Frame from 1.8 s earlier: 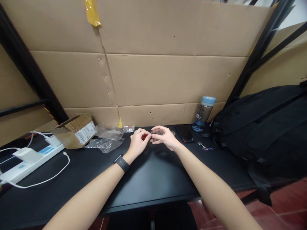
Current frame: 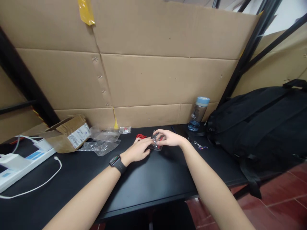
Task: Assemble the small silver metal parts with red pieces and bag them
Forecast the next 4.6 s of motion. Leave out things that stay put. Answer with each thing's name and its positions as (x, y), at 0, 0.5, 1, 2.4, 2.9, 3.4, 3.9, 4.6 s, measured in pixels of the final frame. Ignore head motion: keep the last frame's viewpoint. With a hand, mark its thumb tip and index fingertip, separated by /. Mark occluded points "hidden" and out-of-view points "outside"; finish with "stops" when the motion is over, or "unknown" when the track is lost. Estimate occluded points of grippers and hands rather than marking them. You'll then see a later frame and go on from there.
silver metal wheel with red pieces: (159, 139) (165, 138) (164, 143) (161, 147) (158, 145) (159, 142) (158, 140) hidden
small clear plastic bag: (156, 144) (153, 140) (154, 141) (153, 140) (151, 139) (153, 140) (154, 143) (154, 144)
left hand: (148, 149)/(156, 145) (155, 154)/(160, 150) (154, 154)/(161, 151) (154, 154)/(160, 149) (153, 154)/(160, 151) (153, 154)/(161, 152) (152, 156)/(161, 155) (147, 151)/(157, 154)
right hand: (157, 145)/(154, 136) (165, 146)/(164, 140) (164, 150)/(164, 145) (165, 151)/(162, 145) (160, 149)/(160, 143) (158, 146)/(161, 139) (158, 146)/(158, 139) (155, 141)/(155, 135)

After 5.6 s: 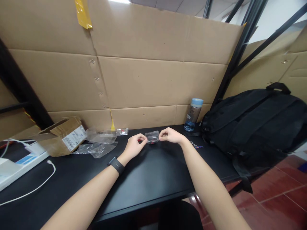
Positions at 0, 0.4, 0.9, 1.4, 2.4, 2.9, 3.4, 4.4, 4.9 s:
silver metal wheel with red pieces: (153, 140) (152, 142) (152, 144) (152, 141) (148, 135) (139, 133) (133, 131) (136, 130) (136, 130)
small clear plastic bag: (153, 137) (153, 141) (152, 143) (152, 142) (148, 135) (131, 133) (132, 131) (136, 129) (136, 129)
left hand: (147, 140)/(147, 141) (147, 145)/(149, 142) (148, 148)/(152, 145) (149, 144)/(149, 143) (143, 137)/(147, 136) (131, 134)/(132, 136) (130, 138)/(135, 135) (141, 141)/(144, 138) (141, 140)/(142, 141)
right hand: (160, 140)/(159, 140) (159, 141)/(160, 144) (158, 146)/(154, 143) (154, 141)/(153, 144) (148, 135)/(147, 135) (154, 133)/(153, 130) (160, 135)/(159, 133) (163, 138)/(162, 133) (163, 141)/(162, 134)

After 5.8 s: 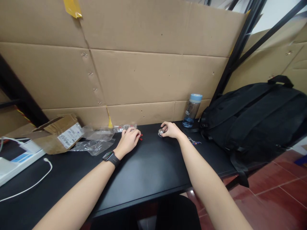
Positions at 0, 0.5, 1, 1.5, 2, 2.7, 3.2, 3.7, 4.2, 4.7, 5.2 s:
silver metal disc: (161, 132) (161, 133) (161, 132) (161, 132) (162, 133) (143, 130) (141, 131) (140, 132) (143, 133) (147, 138) (150, 147)
small red piece: hidden hidden hidden (141, 135) (141, 135) (140, 130) (139, 131) (139, 131) (142, 133) (146, 136) (150, 143)
left hand: (139, 135)/(140, 137) (139, 136)/(140, 137) (140, 136)/(141, 137) (141, 137)/(142, 138) (141, 136)/(142, 136) (140, 131)/(140, 132) (139, 131)/(139, 132) (139, 132)/(140, 133) (140, 132)/(141, 133) (145, 139)/(147, 138) (139, 139)/(142, 138)
right hand: (162, 136)/(162, 129) (163, 136)/(162, 130) (162, 136)/(161, 130) (161, 136)/(160, 133) (162, 135)/(160, 133) (145, 130)/(145, 126) (143, 133)/(145, 127) (141, 135)/(143, 130) (143, 132)/(143, 135) (148, 134)/(149, 137) (158, 137)/(156, 132)

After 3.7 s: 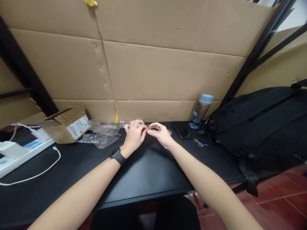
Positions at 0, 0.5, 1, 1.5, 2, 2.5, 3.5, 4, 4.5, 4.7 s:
silver metal disc: (148, 129) (150, 131) (154, 136) (156, 145) stops
silver metal disc: hidden hidden hidden (166, 131) (167, 131) (156, 127) (149, 128) stops
small red piece: (146, 128) (149, 130) (153, 134) (156, 142) stops
left hand: (146, 130)/(146, 130) (147, 130)/(148, 130) (152, 137)/(153, 136) (145, 137)/(148, 136) (145, 136)/(145, 137) (147, 130)/(148, 129) stops
right hand: (149, 132)/(150, 127) (149, 130)/(150, 133) (154, 132)/(155, 135) (163, 136)/(162, 130) (168, 136)/(165, 128) (157, 134)/(155, 123) (148, 135)/(150, 126) (148, 135)/(149, 127) (150, 127)/(150, 131) (151, 128)/(149, 132)

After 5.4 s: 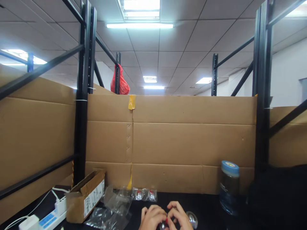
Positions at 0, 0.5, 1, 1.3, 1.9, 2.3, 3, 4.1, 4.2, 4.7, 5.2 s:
silver metal disc: hidden hidden outside outside (169, 214) (167, 221) (171, 215) outside outside (179, 229) (176, 227)
silver metal disc: (163, 226) (161, 221) (159, 216) (158, 210) (166, 212) (165, 220) (170, 215) outside outside (178, 229) (175, 227)
small red piece: hidden hidden hidden hidden (171, 213) (173, 215) (176, 217) (184, 225) (182, 226) hidden hidden
small red piece: (166, 220) (162, 217) (159, 213) (156, 208) (162, 211) (162, 220) (167, 215) hidden hidden hidden hidden
small clear plastic bag: hidden hidden hidden hidden hidden hidden (121, 200) (173, 218) (172, 218) (171, 219) (174, 228)

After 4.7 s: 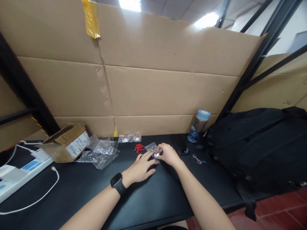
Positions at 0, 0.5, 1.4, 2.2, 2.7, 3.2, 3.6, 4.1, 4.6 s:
silver metal disc: (157, 154) (155, 154) (153, 155) (152, 148) (146, 138) stops
silver metal disc: (157, 154) (155, 154) (152, 155) (152, 148) (146, 138) stops
small clear plastic bag: (152, 150) (154, 154) (153, 155) (152, 148) (146, 138) stops
silver metal disc: hidden hidden hidden hidden hidden (165, 148) (166, 148) (168, 149) (149, 148)
left hand: (154, 171)/(159, 164) (146, 159)/(153, 153) (147, 155)/(150, 155) (147, 152)/(147, 151) (138, 154)/(140, 150) (141, 151)/(142, 153) (145, 153)/(147, 153) (144, 151)/(144, 154) (145, 147)/(146, 150)
right hand: (159, 158)/(159, 153) (161, 150)/(158, 150) (159, 157)/(153, 154) (154, 150)/(154, 149) (148, 138)/(150, 134) (166, 152)/(163, 144) (169, 152)/(165, 146) (169, 154)/(167, 147) (149, 155)/(149, 143)

